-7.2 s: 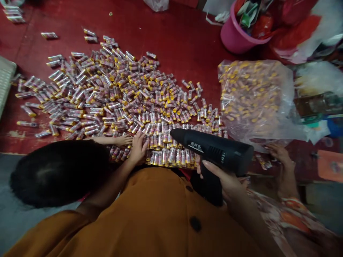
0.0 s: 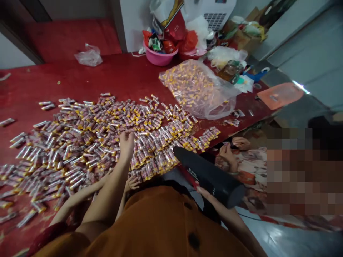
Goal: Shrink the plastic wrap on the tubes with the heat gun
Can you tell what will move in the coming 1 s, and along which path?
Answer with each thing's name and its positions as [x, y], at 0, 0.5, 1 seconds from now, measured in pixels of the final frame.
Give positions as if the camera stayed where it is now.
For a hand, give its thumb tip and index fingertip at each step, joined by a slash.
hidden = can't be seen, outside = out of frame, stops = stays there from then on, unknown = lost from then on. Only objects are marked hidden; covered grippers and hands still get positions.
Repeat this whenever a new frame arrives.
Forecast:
black heat gun: hidden [207, 153] [195, 140]
left hand: [132, 134]/[133, 134] [150, 153]/[147, 143] [135, 135]/[131, 130]

